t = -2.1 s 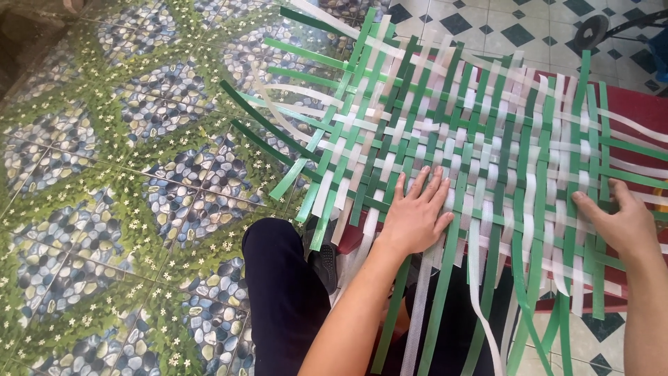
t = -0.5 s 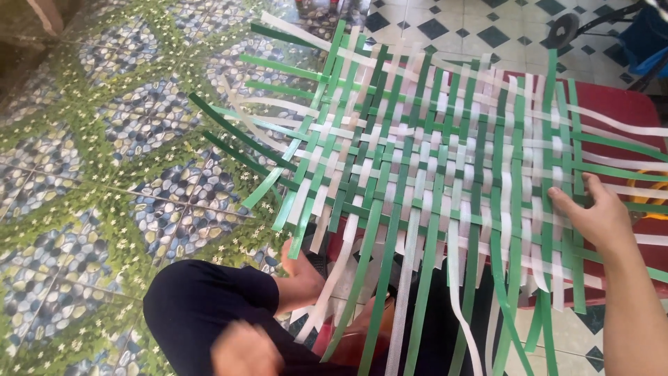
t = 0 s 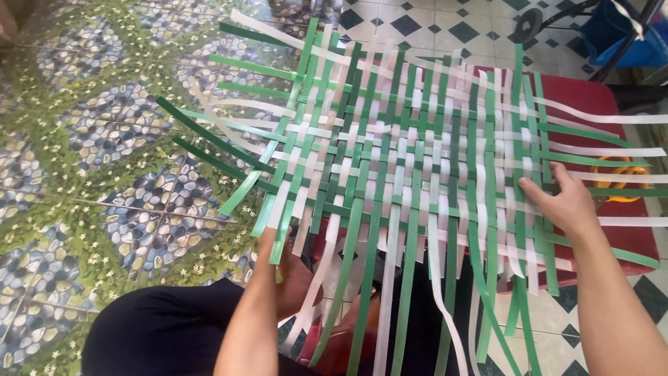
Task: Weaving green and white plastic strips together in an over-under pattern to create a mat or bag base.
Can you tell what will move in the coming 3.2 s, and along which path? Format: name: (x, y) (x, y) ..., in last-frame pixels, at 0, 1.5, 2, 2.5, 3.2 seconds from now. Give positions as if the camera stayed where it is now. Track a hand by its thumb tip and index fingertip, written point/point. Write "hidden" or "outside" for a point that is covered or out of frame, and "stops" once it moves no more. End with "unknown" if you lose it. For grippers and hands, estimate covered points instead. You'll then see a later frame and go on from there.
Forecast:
loose green plastic strip: hidden (433, 129) (581, 205) (619, 339) (467, 204)
left hand: (286, 232)/(251, 239) (383, 213)/(383, 227) (490, 268)/(463, 278) (421, 185)/(415, 156) (432, 180)/(417, 158)
right hand: (521, 178)/(553, 164) (563, 177)/(572, 171) (581, 219)/(525, 219) (646, 310)/(638, 214) (491, 229)/(497, 260)

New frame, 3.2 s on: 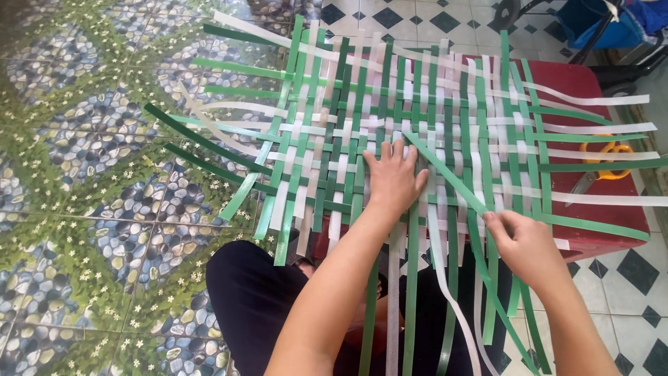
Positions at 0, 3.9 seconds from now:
loose green plastic strip: (463, 192) (548, 318)
left hand: (426, 171)/(409, 150) (536, 254)/(536, 237)
right hand: (488, 215)/(497, 245) outside

